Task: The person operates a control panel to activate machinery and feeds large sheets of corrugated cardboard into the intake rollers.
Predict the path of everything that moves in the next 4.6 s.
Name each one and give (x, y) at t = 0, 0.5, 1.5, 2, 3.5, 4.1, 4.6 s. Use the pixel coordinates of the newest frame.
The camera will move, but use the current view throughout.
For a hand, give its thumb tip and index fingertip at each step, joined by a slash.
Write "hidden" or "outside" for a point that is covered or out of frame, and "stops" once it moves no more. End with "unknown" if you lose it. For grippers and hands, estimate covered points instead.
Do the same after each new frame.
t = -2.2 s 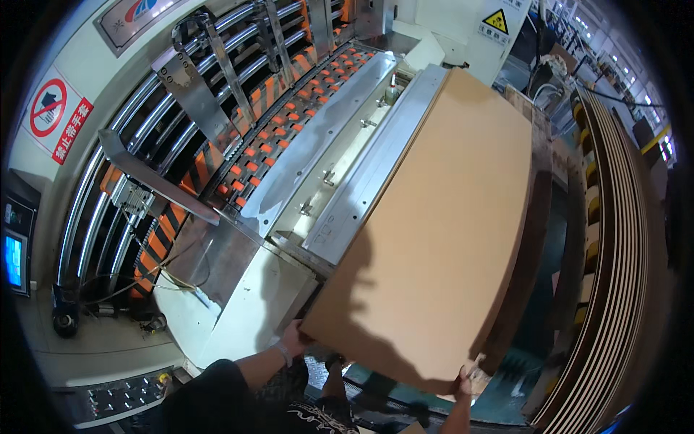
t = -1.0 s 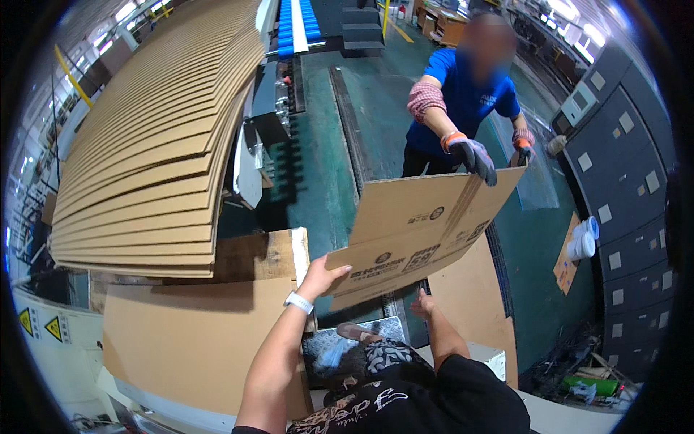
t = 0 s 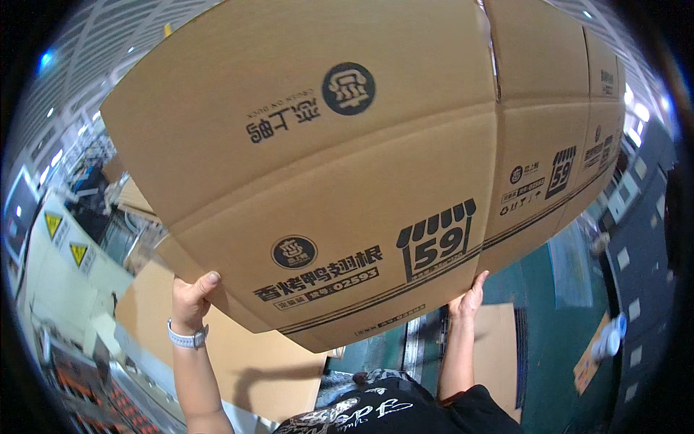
printed flat cardboard box: (401, 168) (304, 167) (241, 296) (237, 299) (196, 377) (201, 380) (201, 381)
left hand: (215, 278)/(212, 248) (239, 353)/(221, 335) (339, 384)/(333, 383) (345, 385)/(333, 391) outside stops
right hand: (488, 271)/(474, 259) (468, 186)/(451, 183) (383, 300)/(393, 306) (386, 298)/(396, 302) (335, 381)/(341, 385) (343, 381)/(347, 385) (343, 380)/(346, 383)

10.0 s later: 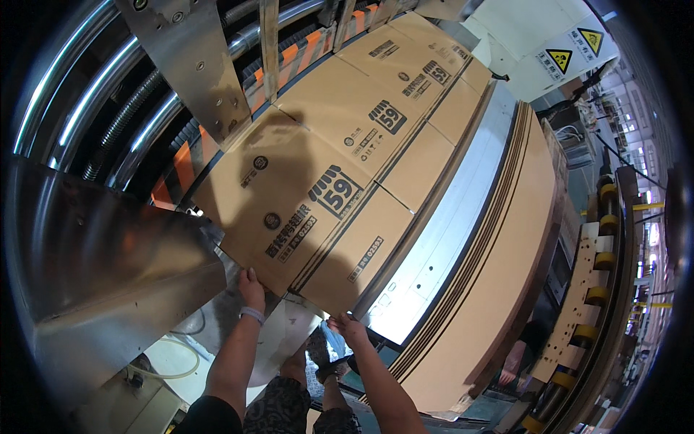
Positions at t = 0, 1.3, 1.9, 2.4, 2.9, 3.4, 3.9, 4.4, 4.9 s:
stack of plain cardboard sheets: (507, 260) (507, 260) (516, 311) (494, 313) (494, 313) (494, 313) (494, 313) (494, 313) (501, 304)
left hand: (251, 269)/(253, 269) (343, 365)/(336, 353) (374, 383)/(360, 369) outside outside outside outside outside (377, 398)/(358, 386)
right hand: (342, 312)/(334, 313) (328, 368)/(324, 366) (440, 394)/(434, 392) (407, 373)/(405, 374) (413, 369)/(413, 367) (404, 382)/(404, 375) (427, 381)/(427, 376) (427, 380)/(427, 377) (454, 387)/(452, 388)

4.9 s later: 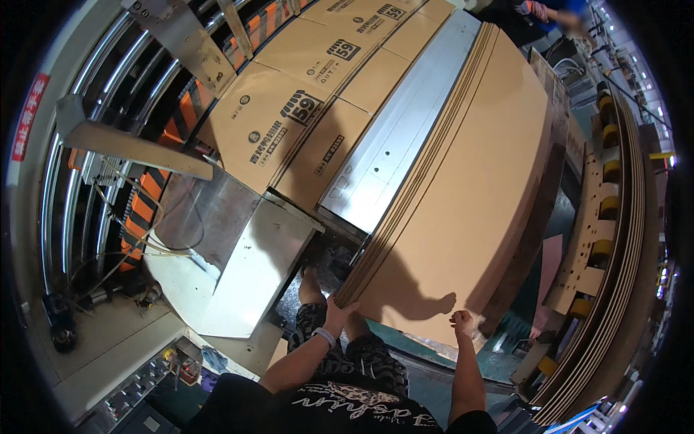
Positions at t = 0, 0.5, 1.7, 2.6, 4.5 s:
stack of plain cardboard sheets: (472, 184) (444, 183) (401, 118) (297, 48) (270, 48)
left hand: (357, 305)/(341, 294) (324, 265)/(309, 259) (295, 243)/(303, 244) (230, 173)/(247, 174) (237, 175)/(254, 180)
right hand: (456, 311)/(454, 313) (455, 311)/(458, 315) (450, 284)/(444, 283) (361, 206)/(366, 218) (325, 191)/(327, 201)

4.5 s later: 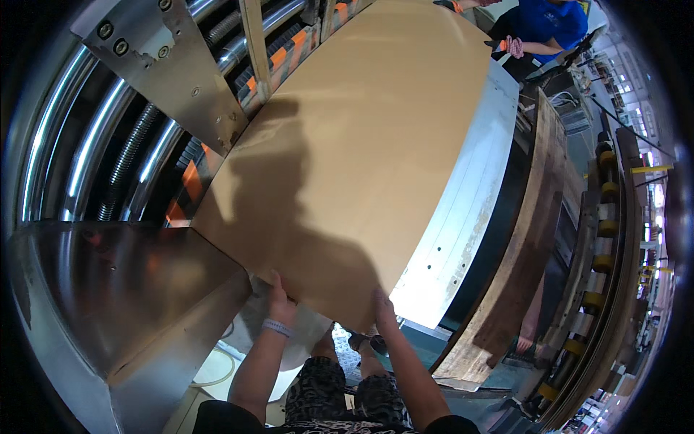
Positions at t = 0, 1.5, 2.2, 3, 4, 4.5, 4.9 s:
stack of plain cardboard sheets: (358, 152) outside outside (430, 203) (352, 138) (354, 134) (364, 139)
left hand: (275, 271)/(289, 269) outside unknown

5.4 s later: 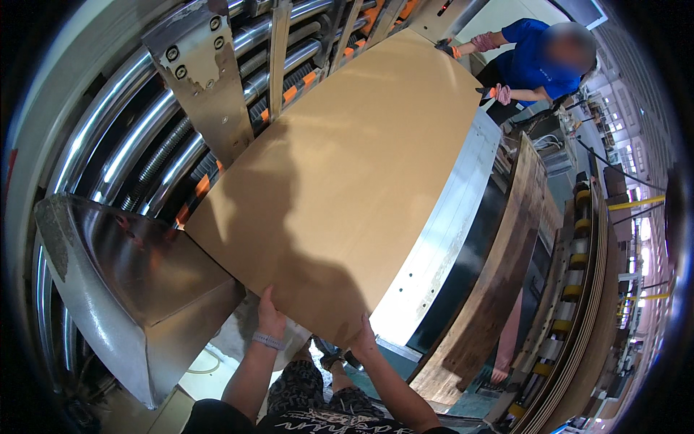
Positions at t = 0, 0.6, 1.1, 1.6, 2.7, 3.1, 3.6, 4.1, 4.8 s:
stack of plain cardboard sheets: (349, 179) (351, 178) (350, 178) (352, 179) (362, 181) (409, 183) (474, 241) stops
fanned batch of plain cardboard sheets: hidden hidden hidden hidden hidden (560, 343) (560, 343) (545, 351) (542, 348)
left hand: (271, 284)/(277, 280) (270, 286)/(275, 281) (270, 287)/(275, 280) (269, 286)/(276, 281) (263, 274)/(273, 270) (259, 263)/(268, 263) (339, 296)/(338, 292) (510, 402)/(505, 399) (522, 420)/(520, 412)
right hand: (365, 316)/(352, 311) (363, 318)/(351, 312) (367, 316)/(353, 310) (366, 316)/(351, 311) (341, 349)/(342, 338) (385, 370)/(377, 366) outside outside/(517, 432) outside/(517, 430)

